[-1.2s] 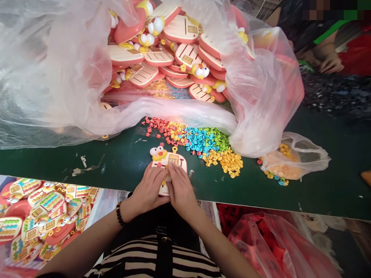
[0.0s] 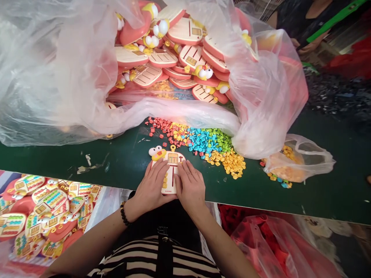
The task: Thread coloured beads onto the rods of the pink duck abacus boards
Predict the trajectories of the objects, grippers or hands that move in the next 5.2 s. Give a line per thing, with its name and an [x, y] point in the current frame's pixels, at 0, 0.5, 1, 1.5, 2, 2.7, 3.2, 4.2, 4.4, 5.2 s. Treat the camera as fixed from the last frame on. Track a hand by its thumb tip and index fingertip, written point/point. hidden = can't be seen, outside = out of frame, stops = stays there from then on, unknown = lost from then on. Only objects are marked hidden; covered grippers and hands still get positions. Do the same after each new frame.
left hand: [176, 191]/[170, 165] [177, 196]/[173, 168] [177, 194]/[175, 168] [179, 196]/[176, 163] [178, 196]/[182, 172] [182, 196]/[181, 168] [181, 192]/[181, 168] [180, 195]/[181, 169] [181, 193]/[181, 168] [180, 192]/[179, 173]
right hand: [175, 176]/[173, 165] [192, 149]/[188, 148] [182, 163]/[176, 159] [195, 148]/[191, 147] [192, 145]/[190, 147] [199, 148]/[196, 151] [184, 151]/[182, 156] [187, 156]/[182, 153] [189, 163]/[181, 158] [200, 156]/[194, 154]

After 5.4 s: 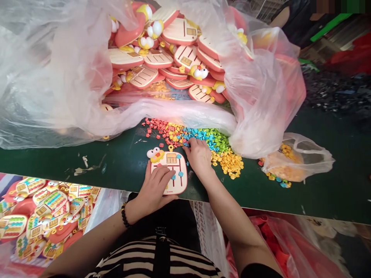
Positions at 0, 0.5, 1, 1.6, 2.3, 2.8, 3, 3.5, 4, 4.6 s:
left hand: [177, 196]/[175, 173] [188, 193]/[187, 169] [179, 195]/[177, 170] [176, 189]/[171, 167] [173, 194]/[175, 166] [173, 193]/[170, 166] [176, 196]/[169, 163] [174, 192]/[175, 173] [181, 195]/[181, 170] [181, 191]/[178, 170]
right hand: [186, 144]/[186, 144] [187, 153]/[184, 151] [180, 156]/[173, 153] [171, 181]/[166, 169] [180, 160]/[175, 158] [175, 166]/[168, 163] [181, 175]/[180, 168] [176, 163]/[172, 162] [206, 144]/[205, 142] [177, 154]/[173, 155]

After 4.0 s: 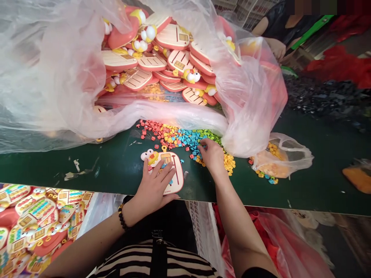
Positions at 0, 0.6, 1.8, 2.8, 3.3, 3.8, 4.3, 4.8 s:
right hand: [200, 144]/[200, 143] [172, 155]/[169, 156] [200, 141]/[199, 140] [206, 135]/[201, 133] [206, 133]/[204, 133] [171, 158]/[165, 157] [200, 134]/[197, 131] [175, 152]/[168, 153]

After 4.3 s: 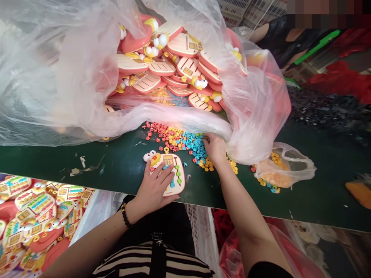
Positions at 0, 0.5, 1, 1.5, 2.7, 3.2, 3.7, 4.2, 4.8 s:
small yellow bead: hidden hidden hidden hidden [201, 171] [190, 163] [177, 158] stops
right hand: [204, 139]/[201, 135] [179, 155]/[172, 155] [185, 166]/[174, 163] [200, 165]/[188, 156] [204, 169]/[199, 168] [189, 165]/[189, 160] [178, 157]/[175, 154] [177, 158]/[173, 154] [174, 159]/[174, 158]

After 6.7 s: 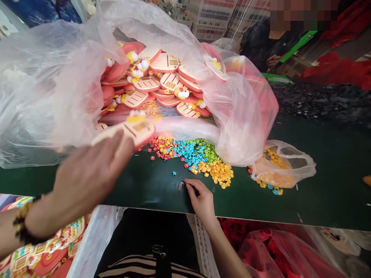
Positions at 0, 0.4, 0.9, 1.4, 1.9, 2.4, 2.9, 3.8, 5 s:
pink duck abacus board: [126, 135] [142, 193] [146, 196] [155, 192] [161, 186] stops
left hand: [118, 155]/[133, 137] [152, 209]/[160, 197] [146, 227]/[150, 204] [162, 217]/[162, 198] [171, 209]/[170, 190] [168, 205]/[166, 180] [170, 213]/[158, 176] [165, 210]/[159, 179] [165, 209]/[156, 181]
right hand: [188, 183]/[182, 180] [171, 163]/[166, 160] [159, 157]/[151, 154] [166, 150]/[160, 149] [170, 173]/[165, 170] [164, 192]/[156, 183] [178, 168]/[173, 165] [177, 166]/[172, 163] [163, 190]/[157, 179]

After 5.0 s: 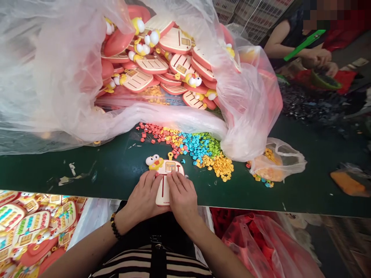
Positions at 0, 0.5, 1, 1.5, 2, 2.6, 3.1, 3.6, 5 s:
left hand: [172, 202]/[162, 175] [171, 209]/[163, 175] [171, 205]/[167, 178] [169, 205]/[171, 177] [172, 207]/[166, 174] [163, 202]/[170, 185] [165, 203]/[158, 179] [164, 201]/[162, 173] [168, 200]/[161, 182]
right hand: [171, 185]/[164, 173] [180, 152]/[175, 152] [181, 166]/[175, 162] [184, 164]/[178, 161] [181, 166]/[176, 162] [168, 183]/[163, 168] [165, 181]/[160, 168] [184, 153]/[177, 152] [178, 161]/[172, 159]

